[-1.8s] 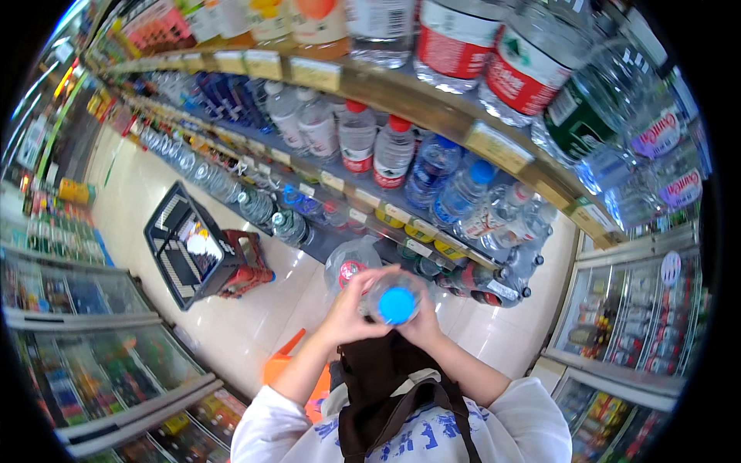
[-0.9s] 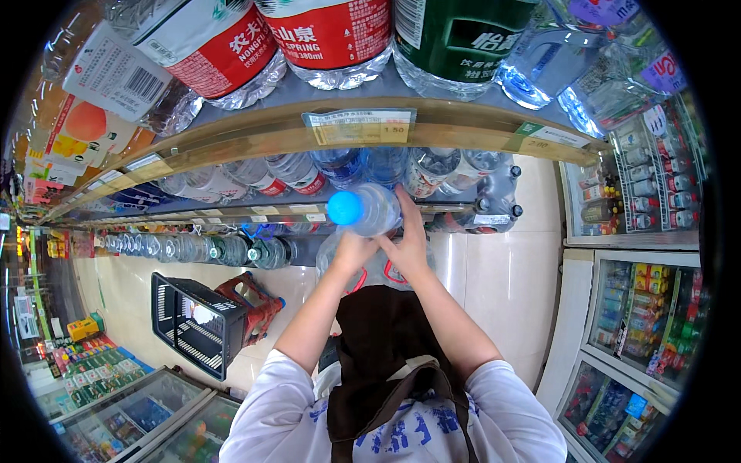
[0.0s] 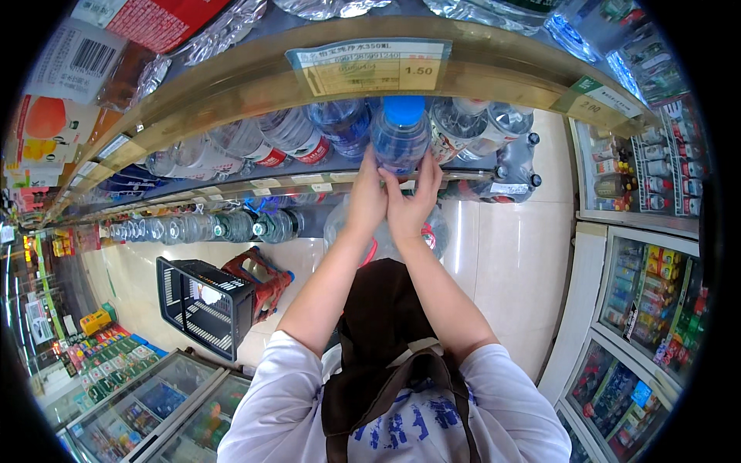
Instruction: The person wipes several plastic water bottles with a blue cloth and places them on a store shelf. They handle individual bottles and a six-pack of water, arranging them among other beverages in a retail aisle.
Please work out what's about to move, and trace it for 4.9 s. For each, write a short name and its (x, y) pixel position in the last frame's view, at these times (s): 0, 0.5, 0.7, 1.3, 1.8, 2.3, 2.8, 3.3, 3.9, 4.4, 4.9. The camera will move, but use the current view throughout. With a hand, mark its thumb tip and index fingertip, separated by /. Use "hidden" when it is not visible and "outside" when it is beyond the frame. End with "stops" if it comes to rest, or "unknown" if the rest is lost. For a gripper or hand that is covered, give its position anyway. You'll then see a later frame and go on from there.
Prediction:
water bottle with light blue cap and label: (391, 385) (391, 385) (391, 385) (391, 385) (391, 385) (391, 385) (393, 389) (384, 393) (408, 200) (375, 174) (382, 208)
left hand: (395, 174)/(378, 141) (393, 166)/(375, 138) (397, 167)/(371, 134) (401, 165)/(386, 135) (407, 166)/(377, 140) (348, 378)/(334, 380) (411, 391)/(386, 395) (392, 390)/(383, 387) (394, 275)/(352, 208) (400, 231)/(391, 183) (400, 208)/(385, 156)
right hand: (385, 172)/(427, 146) (392, 167)/(426, 145) (394, 168)/(426, 146) (401, 165)/(425, 149) (411, 165)/(426, 153) (402, 283)/(397, 277) (390, 303)/(384, 299) (399, 343)/(370, 325) (382, 246)/(401, 173) (387, 233)/(408, 161) (406, 216)/(420, 172)

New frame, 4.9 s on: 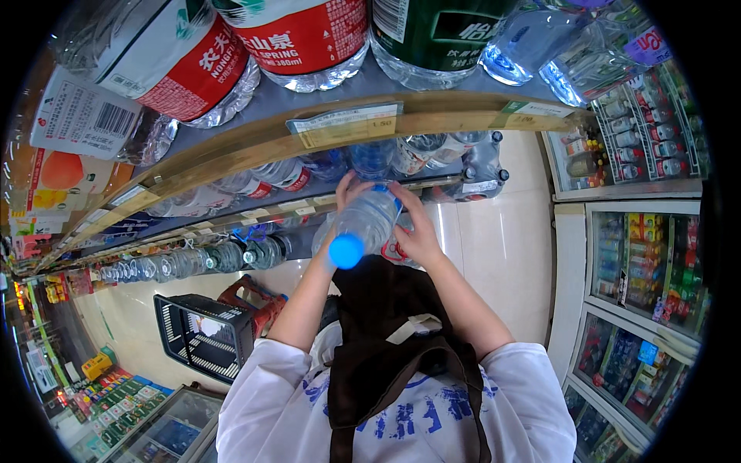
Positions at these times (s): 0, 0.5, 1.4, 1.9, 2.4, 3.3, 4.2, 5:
water bottle with light blue cap and label: (365, 223) (370, 181) (371, 155) stops
water bottle with dark blue cap and label: (390, 409) (390, 409) (390, 409) (390, 409) (390, 409) (374, 389) (339, 252) (328, 162)
left hand: (380, 221)/(361, 176) (376, 211)/(357, 165) (368, 184)/(347, 153) (371, 200)/(346, 171) (336, 412)/(323, 419) (375, 385)/(367, 380) (362, 305)/(335, 244) (342, 187)/(318, 158)
right hand: (387, 227)/(394, 187) (376, 206)/(391, 167) (378, 183)/(396, 160) (388, 200)/(395, 184) (405, 293)/(412, 291) (408, 335)/(377, 317) (358, 280)/(337, 232) (340, 190)/(354, 166)

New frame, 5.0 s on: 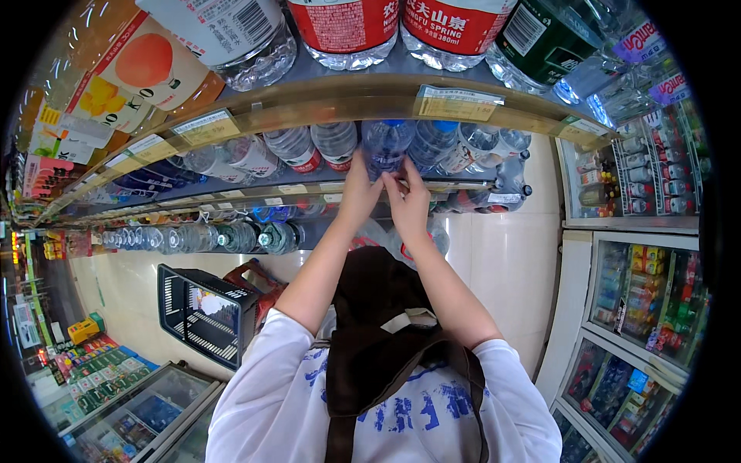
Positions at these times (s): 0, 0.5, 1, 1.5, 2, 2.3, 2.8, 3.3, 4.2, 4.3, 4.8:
left hand: (387, 175)/(368, 144) (381, 175)/(361, 148) (334, 107)/(310, 90) (361, 208)/(329, 165) outside outside (403, 347)/(403, 331) (411, 340)/(412, 333) (373, 383)/(374, 384) (377, 376)/(379, 378) (394, 351)/(399, 353)
right hand: (387, 177)/(402, 156) (389, 175)/(401, 160) (429, 266)/(429, 254) (492, 430)/(472, 420) outside outside (518, 354)/(524, 340) (520, 352)/(531, 330) (537, 359)/(540, 323) (545, 367)/(545, 333) (533, 388)/(535, 358)

